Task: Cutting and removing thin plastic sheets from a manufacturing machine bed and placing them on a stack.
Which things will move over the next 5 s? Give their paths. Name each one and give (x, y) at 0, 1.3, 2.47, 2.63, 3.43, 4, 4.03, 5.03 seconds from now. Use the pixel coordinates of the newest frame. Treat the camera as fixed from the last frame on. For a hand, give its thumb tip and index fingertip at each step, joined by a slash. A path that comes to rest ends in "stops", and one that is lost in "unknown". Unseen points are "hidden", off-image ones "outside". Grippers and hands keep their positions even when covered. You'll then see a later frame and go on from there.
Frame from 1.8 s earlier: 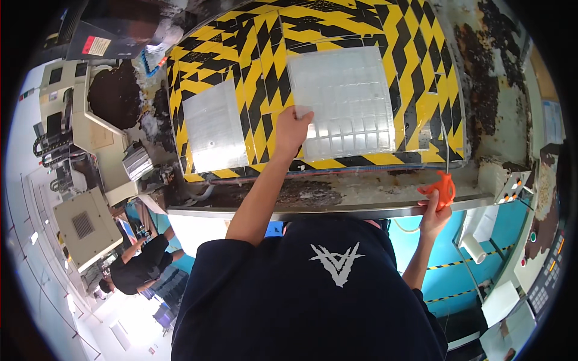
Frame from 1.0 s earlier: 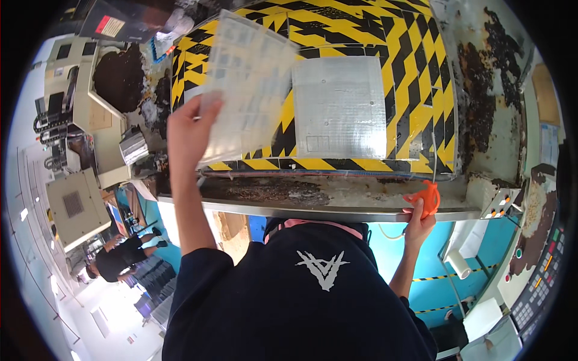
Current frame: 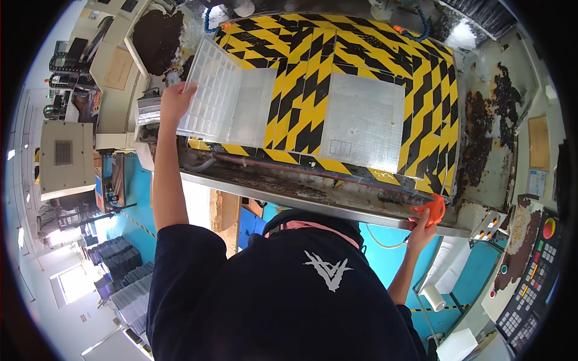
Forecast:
clear molded plastic tray sheet: (211, 93) (199, 97) (178, 273) (187, 276) (200, 267) (190, 270) stops
orange air blow gun: (434, 210) (436, 207) (439, 190) (415, 194) (303, 165) (257, 287) (259, 285) (283, 264)
left hand: (195, 87)/(192, 86) (178, 95)/(175, 97) (175, 285)/(177, 283) (184, 288)/(185, 286) (202, 281)/(197, 285) (280, 281)/(282, 283) (286, 281)/(288, 280) (278, 277)/(278, 278)
right hand: (428, 209)/(422, 206) (429, 207)/(423, 204) (431, 169)/(435, 162) (398, 174)/(408, 165) (294, 168)/(312, 162) (255, 292)/(272, 288) (257, 291)/(275, 286) (284, 272)/(302, 258)

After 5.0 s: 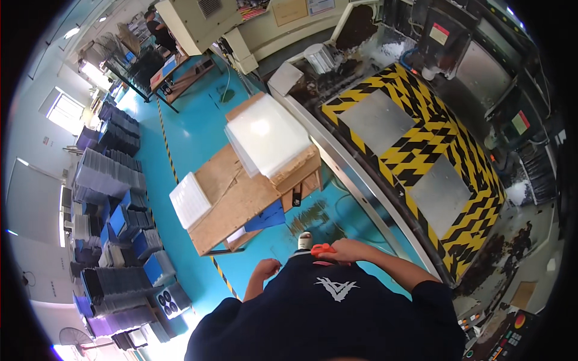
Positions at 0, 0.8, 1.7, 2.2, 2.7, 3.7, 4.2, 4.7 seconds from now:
orange air blow gun: (322, 250) (340, 181) (387, 123) (399, 132) (432, 175) (455, 251) (454, 231) (447, 220)
left hand: (280, 265)/(279, 266) (263, 130)/(263, 137) (263, 118)/(256, 111) (262, 119)/(255, 111) (260, 119)/(253, 112) stops
right hand: (320, 256)/(339, 257) (339, 189)/(347, 196) (382, 127)/(397, 140) (394, 136)/(414, 149) (426, 178)/(445, 194) (448, 253)/(451, 270) (447, 228)/(443, 248) (445, 222)/(442, 239)

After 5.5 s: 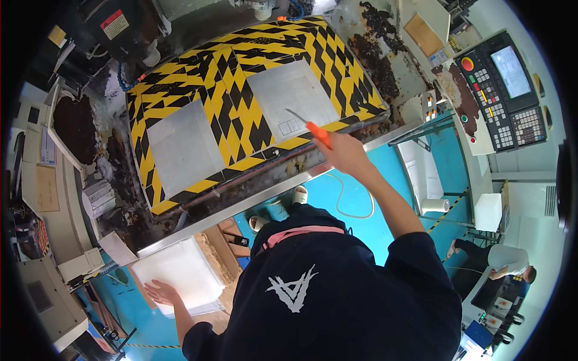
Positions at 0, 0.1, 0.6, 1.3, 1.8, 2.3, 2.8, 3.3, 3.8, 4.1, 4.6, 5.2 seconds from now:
orange air blow gun: (319, 134) (327, 111) (245, 177) (217, 141) (185, 136) (211, 187) (249, 185) (248, 182) (219, 140) (229, 116) (228, 139) (233, 154)
right hand: (324, 133)/(338, 140) (322, 120)/(335, 130) (245, 190)/(264, 184) (216, 146)/(238, 144) (183, 151)/(201, 150) (214, 200)/(236, 192) (249, 195)/(268, 190) (246, 192)/(266, 188) (217, 149)/(236, 149) (225, 126)/(245, 130) (224, 145)/(243, 150) (228, 162)/(243, 163)

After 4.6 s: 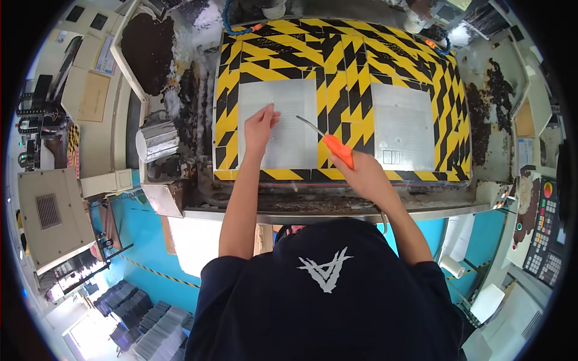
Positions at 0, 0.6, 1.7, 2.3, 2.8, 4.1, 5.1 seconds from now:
orange air blow gun: (339, 150) (338, 170) (325, 191) (280, 134) (283, 110) (301, 118) (355, 188)
left hand: (273, 109)/(275, 108) (274, 112)/(275, 121) (260, 185)/(253, 173) (263, 180)/(249, 167) (263, 181)/(249, 167) (264, 169)/(246, 152) (265, 175)/(251, 164)
right hand: (335, 157)/(347, 166) (332, 178)/(342, 181) (323, 200)/(338, 199) (284, 141)/(299, 142) (287, 115)/(304, 119) (301, 126)/(317, 132) (351, 196)/(368, 199)

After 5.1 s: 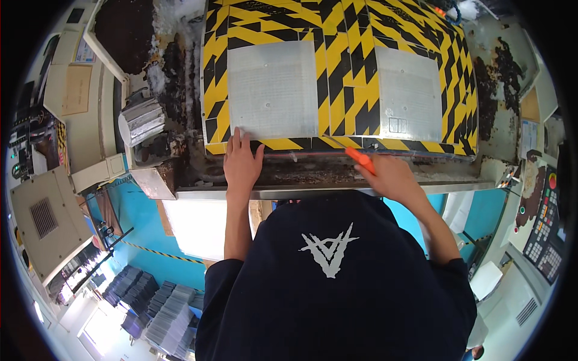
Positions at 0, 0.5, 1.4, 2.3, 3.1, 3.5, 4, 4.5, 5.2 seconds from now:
orange air blow gun: (360, 159) (315, 158) (335, 72) (349, 78) (356, 154) (350, 163) (364, 156) (284, 143) (348, 87)
left hand: (261, 147)/(246, 136) (248, 154)/(232, 144) (262, 63)/(240, 51) (274, 86)/(263, 68) (267, 153)/(261, 135) (275, 133)/(269, 126) (267, 151)/(263, 137) (249, 147)/(241, 137) (266, 143)/(242, 134)
right hand: (357, 168)/(374, 171) (316, 167)/(333, 167) (328, 79)/(343, 93) (343, 84)/(355, 102) (355, 161)/(369, 167) (348, 174)/(357, 172) (360, 165)/(371, 168) (285, 150)/(304, 149) (350, 94)/(366, 106)

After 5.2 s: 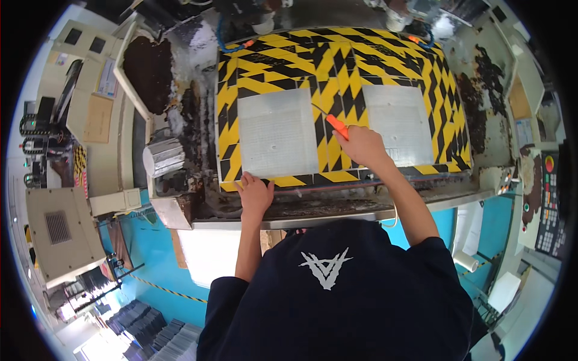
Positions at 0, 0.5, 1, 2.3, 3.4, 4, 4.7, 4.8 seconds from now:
orange air blow gun: (337, 125) (410, 183) (448, 190) (414, 120) (426, 165) (408, 132) (419, 120) (399, 129)
right hand: (338, 131)/(354, 141) (406, 189)/(418, 202) (438, 195)/(444, 209) (405, 126)/(415, 140) (424, 166)/(426, 181) (410, 134)/(416, 148) (411, 123)/(416, 138) (397, 132)/(406, 145)

